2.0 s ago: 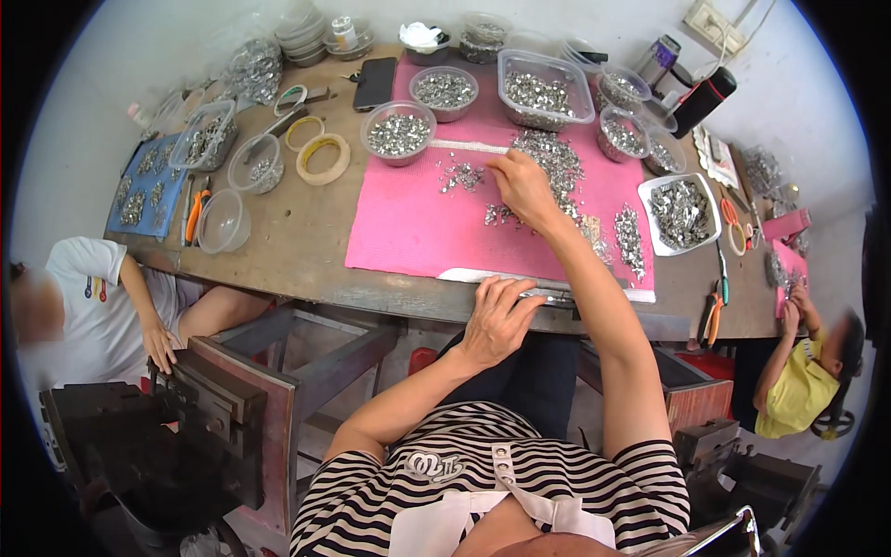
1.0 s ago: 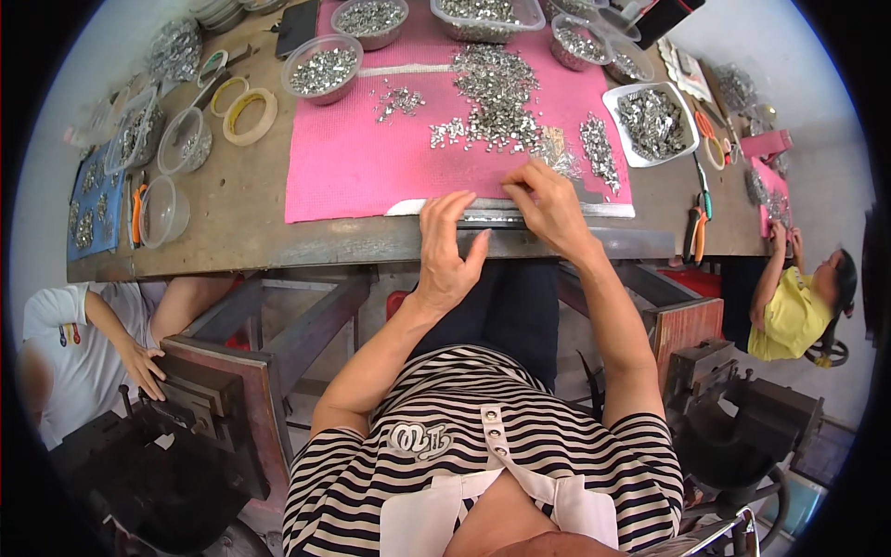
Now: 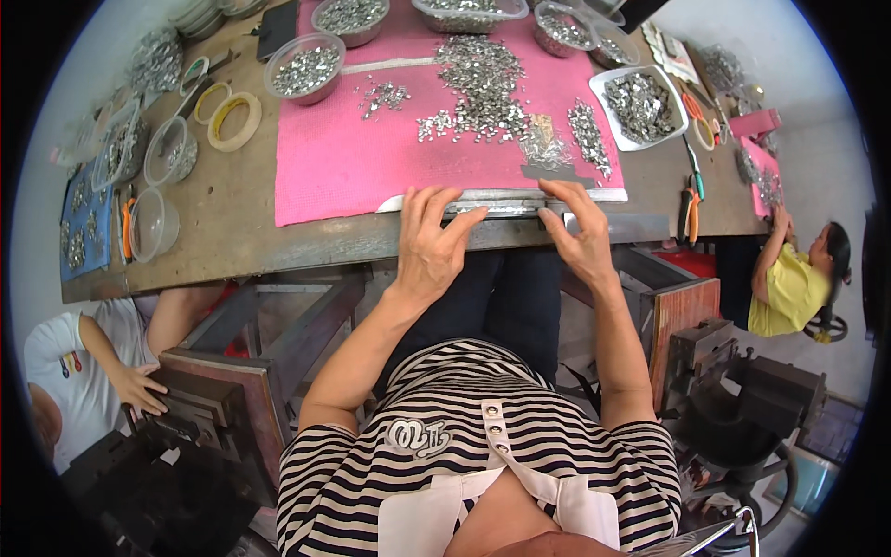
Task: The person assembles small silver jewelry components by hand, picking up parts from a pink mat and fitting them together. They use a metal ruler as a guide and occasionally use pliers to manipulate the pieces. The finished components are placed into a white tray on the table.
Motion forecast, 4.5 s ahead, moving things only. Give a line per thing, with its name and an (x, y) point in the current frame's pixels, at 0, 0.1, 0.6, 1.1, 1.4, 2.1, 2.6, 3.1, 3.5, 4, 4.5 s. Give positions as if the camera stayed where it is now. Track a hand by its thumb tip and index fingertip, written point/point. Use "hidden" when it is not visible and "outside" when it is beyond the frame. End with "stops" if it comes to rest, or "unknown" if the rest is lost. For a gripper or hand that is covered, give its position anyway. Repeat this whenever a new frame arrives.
dark steel jig with a row of slots: (494, 212) (494, 211) (502, 233) (683, 354) (681, 353) (686, 357) (686, 355) (693, 353) (693, 359) (676, 345) (534, 248)
narrow shiny steel bar: (491, 207) (495, 207) (528, 236) (717, 373) (715, 372) (718, 373) (716, 370) (723, 368) (719, 369) (713, 360) (567, 260)
large iron press handwheel: (759, 494) (759, 494) (759, 494) (759, 494) (759, 494) (738, 499) (725, 502) (722, 500) (718, 502) (741, 492) (741, 492)
left hand: (463, 223)/(480, 206) (461, 224)/(478, 209) (456, 228)/(465, 205) (692, 321)/(706, 313) (710, 338)/(717, 337) (667, 385)/(706, 346) (678, 385)/(712, 349) (706, 356)/(719, 333) (699, 352)/(717, 346) (679, 343)/(690, 333) (520, 261)/(527, 242)
right hand: (538, 217)/(542, 179) (542, 229)/(545, 188) (556, 276)/(575, 241) (675, 394)/(695, 397) (668, 364)/(679, 382) (694, 524)/(689, 530) (749, 538)/(741, 539) (748, 539)/(752, 545) (768, 532)/(774, 532) (722, 439)/(747, 426) (573, 273)/(582, 243)

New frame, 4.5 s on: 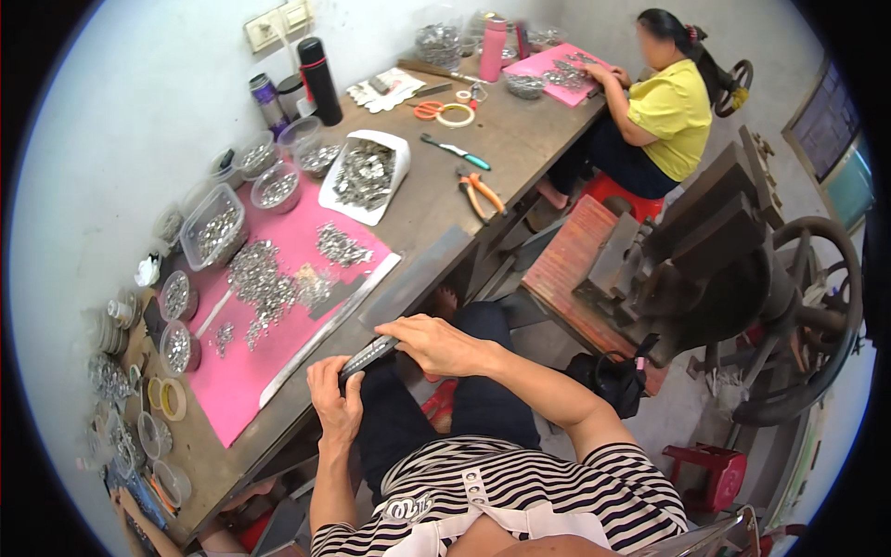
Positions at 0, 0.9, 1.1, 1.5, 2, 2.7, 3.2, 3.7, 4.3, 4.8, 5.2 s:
dark steel jig with a row of slots: (373, 354) (345, 340) stops
narrow shiny steel bar: (368, 354) (312, 350) (315, 358) (263, 404) stops
left hand: (361, 373)/(350, 360) (333, 356)/(321, 341) (322, 367)/(306, 353) (297, 406)/(300, 397) (326, 367)/(295, 350) (328, 371)/(298, 354) (327, 296)/(323, 291) (344, 263)/(342, 262) (333, 337)/(327, 333) (328, 340)/(329, 331) (329, 328)/(328, 320)
right hand: (401, 350)/(383, 327) (358, 338)/(345, 305) (358, 339)/(345, 305) (352, 336)/(347, 307) (348, 324)/(341, 316) (382, 260)/(376, 256) (382, 273)/(378, 267) (380, 274)/(381, 268) (348, 325)/(345, 321) (349, 329)/(344, 321) (348, 328)/(339, 314)

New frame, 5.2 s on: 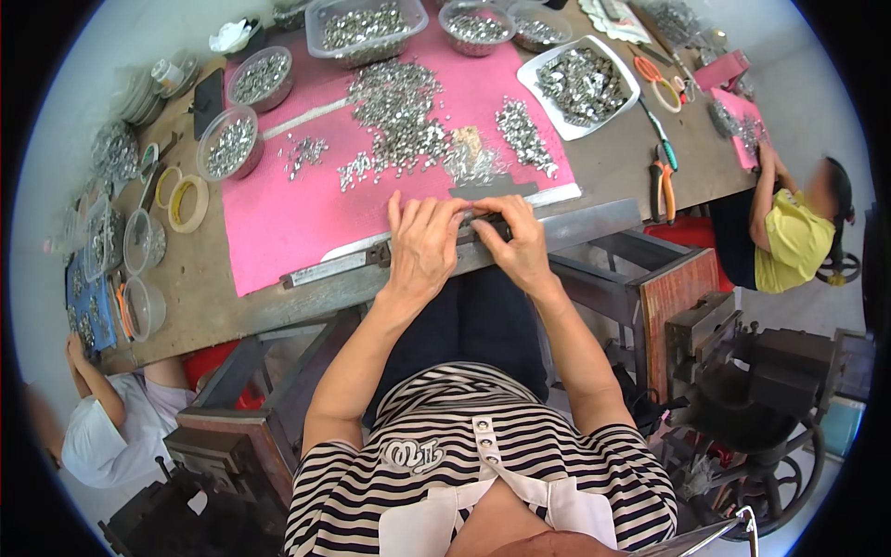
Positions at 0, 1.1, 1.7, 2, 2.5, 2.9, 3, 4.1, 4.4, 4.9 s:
left hand: (459, 215)/(461, 204) (438, 209)/(447, 183) (452, 218)/(456, 192) (460, 227)/(456, 205) (436, 230)/(445, 215) (427, 229)/(435, 209) (428, 229)/(437, 208) (408, 201)/(385, 168) (407, 203)/(368, 168) (448, 233)/(417, 185)
right hand: (475, 225)/(478, 205) (473, 215)/(477, 211) (485, 210)/(483, 200) (514, 144)/(511, 137) (501, 167)/(503, 163) (458, 230)/(461, 225) (460, 231)/(462, 225) (485, 218)/(486, 205) stops

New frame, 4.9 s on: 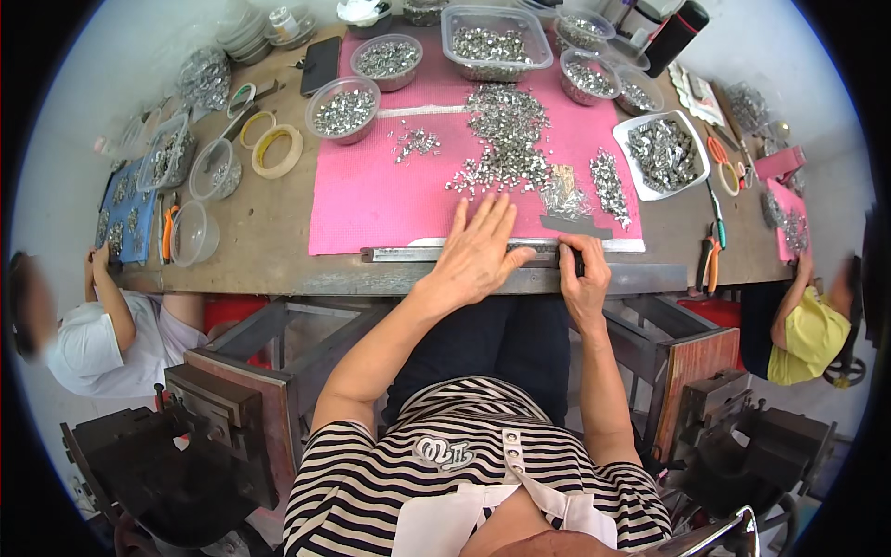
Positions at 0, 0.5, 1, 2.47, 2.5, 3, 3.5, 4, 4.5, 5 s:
left hand: (527, 254)/(508, 203) (469, 222)/(451, 184) (452, 212)/(449, 205) (463, 226)/(462, 222) (467, 232)/(466, 227) (483, 254)/(483, 245) (489, 249)/(488, 236) (471, 219)/(467, 214) (466, 201)/(465, 196) (500, 252)/(498, 246)
right hand: (564, 247)/(565, 240) (516, 214)/(514, 208) (506, 204)/(506, 199) (484, 209)/(488, 207) (488, 210)/(492, 208) (506, 250)/(506, 244) (506, 253)/(507, 249) (503, 205)/(503, 196) (497, 204)/(498, 198) (522, 234)/(525, 229)

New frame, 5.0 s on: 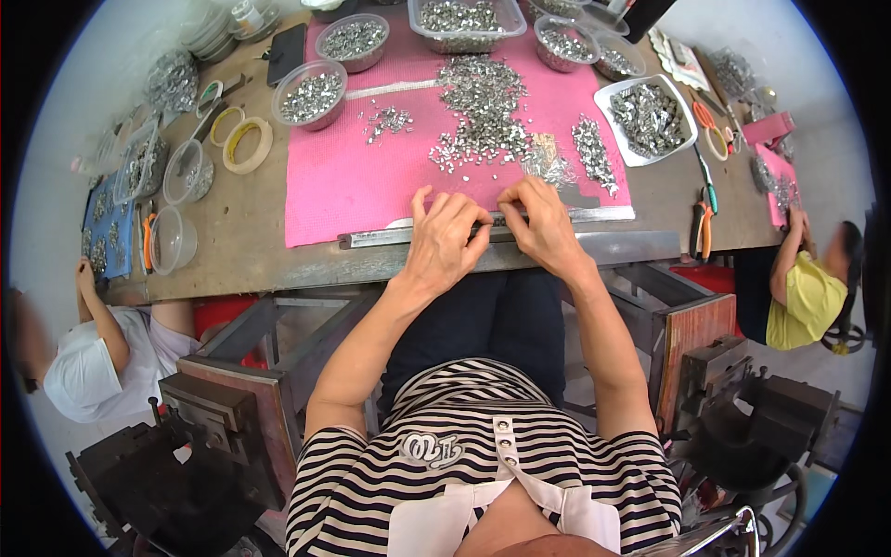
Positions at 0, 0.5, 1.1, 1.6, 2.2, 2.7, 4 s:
left hand: (484, 227)/(481, 221) (452, 199)/(458, 185) (436, 209)/(437, 193) (440, 184)/(434, 181) (445, 188)/(445, 184) (489, 228)/(489, 221) (444, 175)/(444, 172)
right hand: (506, 207)/(507, 202) (503, 229)/(503, 223) (464, 180)/(475, 176) (473, 180)/(478, 177) (482, 180)/(486, 177) (512, 228)/(513, 220) (498, 177)/(502, 174)

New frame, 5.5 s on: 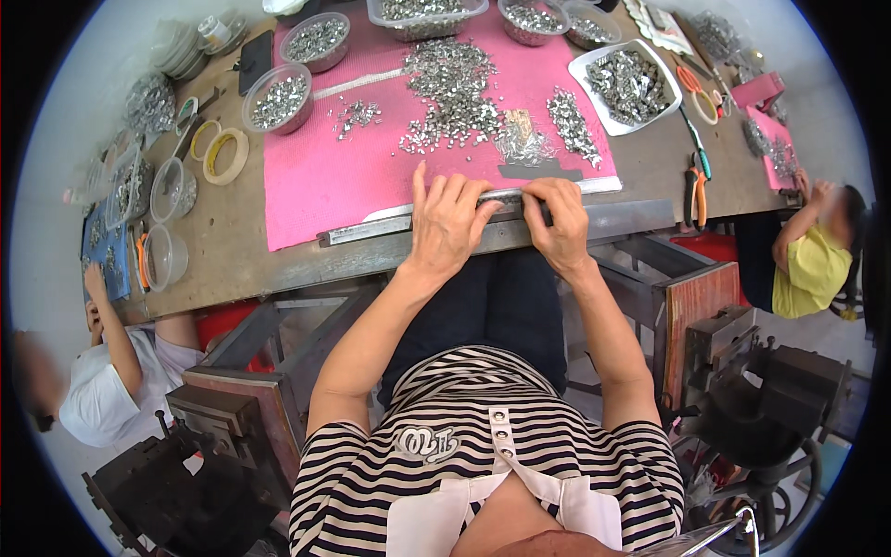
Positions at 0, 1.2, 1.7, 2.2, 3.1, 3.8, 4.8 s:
dark steel jig with a row of slots: (494, 207) (486, 212) (482, 221) (481, 211) (482, 210) (482, 210) (474, 212)
left hand: (489, 201)/(484, 185) (440, 228)/(429, 208) (440, 236)/(433, 223) (441, 223)/(428, 208) (450, 201)/(451, 166) (445, 173)/(447, 164) (447, 213)/(443, 204)
right hand: (526, 198)/(526, 189) (522, 217)/(533, 193) (519, 223)/(534, 202) (512, 212)/(525, 187) (487, 189)/(467, 164) (475, 166)/(475, 159) (470, 205)/(471, 199)

